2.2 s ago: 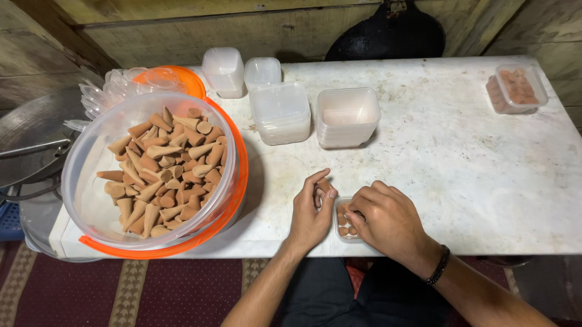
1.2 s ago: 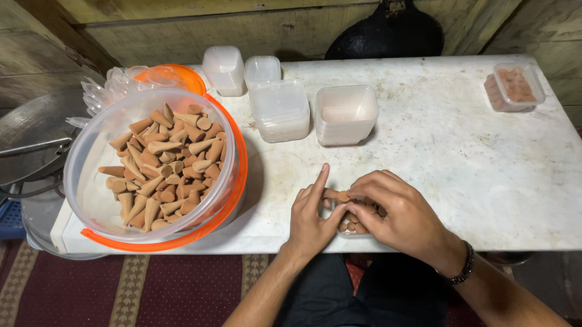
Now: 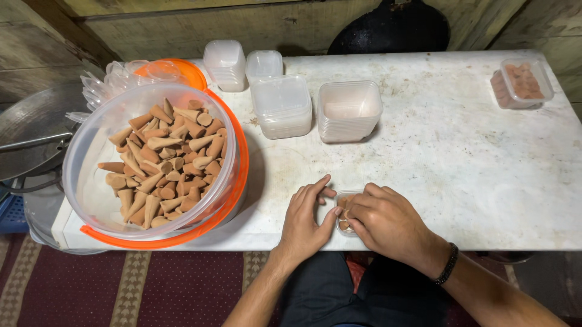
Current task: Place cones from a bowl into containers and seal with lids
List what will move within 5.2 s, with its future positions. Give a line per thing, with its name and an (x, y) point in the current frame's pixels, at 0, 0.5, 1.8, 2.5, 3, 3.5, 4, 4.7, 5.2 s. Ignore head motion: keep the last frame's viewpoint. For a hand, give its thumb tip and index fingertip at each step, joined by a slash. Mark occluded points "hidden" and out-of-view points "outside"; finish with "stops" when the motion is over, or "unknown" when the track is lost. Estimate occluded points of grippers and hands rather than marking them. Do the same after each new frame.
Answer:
left hand: (338, 210)/(331, 178) (344, 213)/(335, 175) (340, 206)/(328, 176) (342, 210)/(329, 175) (342, 210)/(328, 175) (319, 203)/(318, 173) (146, 185)/(161, 165) (188, 196)/(182, 184) (160, 184)/(159, 176)
right hand: (351, 222)/(354, 222) (350, 221)/(355, 222) (351, 223)/(357, 225) (367, 209)/(365, 209) (368, 204)/(368, 202) (346, 183)/(343, 178) (195, 96)/(183, 96) (188, 108)/(152, 95) (191, 106)/(156, 93)

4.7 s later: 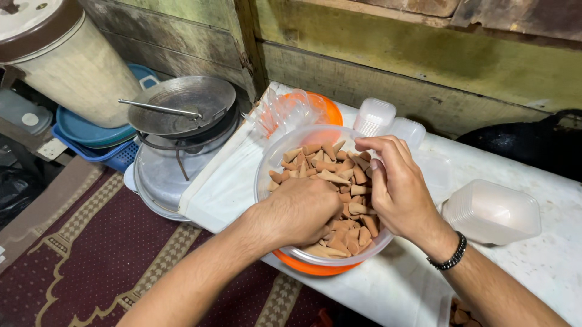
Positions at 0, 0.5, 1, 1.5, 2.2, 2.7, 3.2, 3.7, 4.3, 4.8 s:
tan incense cone: hidden hidden hidden (433, 281) outside outside outside stops
left hand: (327, 230)/(323, 216) (317, 212)/(317, 203) (348, 207)/(350, 201) (441, 295)/(438, 283) outside (462, 325)/(466, 314) outside/(468, 323) outside outside outside/(470, 326)
right hand: (378, 162)/(358, 141) (380, 161)/(360, 141) (390, 155)/(370, 135) (465, 244)/(452, 227) outside outside outside outside outside/(491, 325) outside/(492, 326)

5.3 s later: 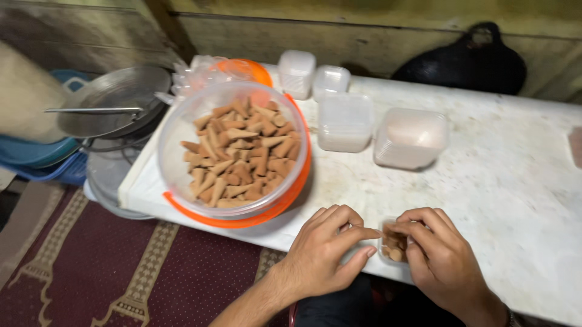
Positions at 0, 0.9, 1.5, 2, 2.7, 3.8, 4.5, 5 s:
tan incense cone: hidden hidden hidden (399, 194) (420, 231) (396, 233) stops
left hand: (375, 246)/(378, 233) (239, 139)/(244, 130) (245, 137)/(246, 126) (398, 197)/(390, 188) (403, 266)/(396, 233) (402, 260)/(400, 244) stops
right hand: (415, 238)/(390, 227) (303, 162)/(275, 161) (323, 168)/(300, 166) (408, 206)/(409, 193) (427, 238)/(423, 225) (399, 242)/(393, 235) (402, 239)/(397, 240) (397, 238)/(395, 237)

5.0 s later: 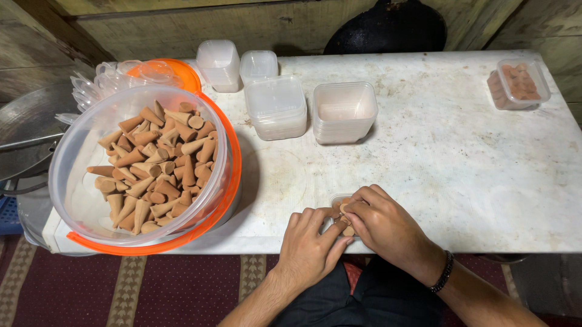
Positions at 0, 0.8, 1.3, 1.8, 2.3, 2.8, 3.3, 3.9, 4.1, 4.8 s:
right hand: (346, 214)/(344, 213) (363, 201)/(351, 198) (343, 214)/(346, 208) (354, 209)/(345, 203) (359, 207)/(355, 208) (359, 205)/(361, 211) (351, 214)/(361, 215) (346, 208)/(350, 211) (345, 207)/(352, 211) (354, 196)/(351, 198)

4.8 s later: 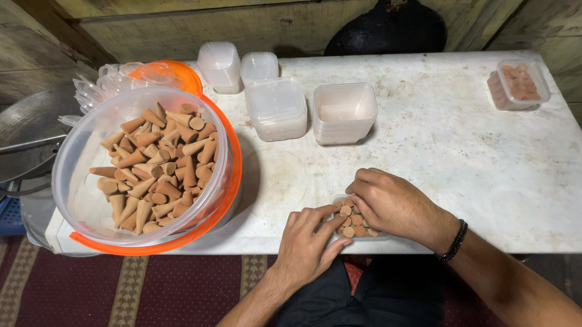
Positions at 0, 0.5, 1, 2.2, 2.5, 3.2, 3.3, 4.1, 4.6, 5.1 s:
left hand: (352, 240)/(343, 217) (314, 242)/(309, 229) (114, 192)/(117, 180) (94, 130)/(103, 132) (130, 144)/(127, 154) (107, 138)/(110, 144) (108, 138)/(110, 143) (113, 139)/(114, 144) (108, 142)/(113, 144) (119, 140)/(115, 149)
right hand: (355, 197)/(352, 199) (350, 188)/(345, 182) (202, 144)/(186, 138) (182, 137)/(130, 121) (181, 136)/(132, 122) (179, 138)/(137, 126) (176, 137)/(137, 127) (173, 164)/(162, 152) (170, 154)/(165, 142) (170, 153)/(169, 145)

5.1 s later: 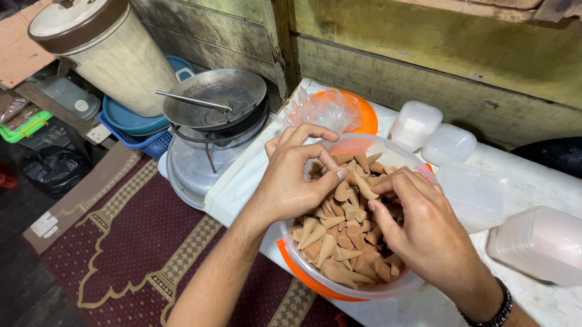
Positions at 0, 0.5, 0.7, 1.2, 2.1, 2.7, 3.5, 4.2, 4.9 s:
left hand: (344, 173)/(336, 179) (340, 175)/(338, 180) (338, 174)/(340, 182) (435, 262)/(429, 264) outside outside outside outside outside
right hand: (376, 204)/(378, 197) (373, 206)/(376, 198) (384, 205)/(385, 188) (481, 297)/(492, 281) outside outside outside outside outside

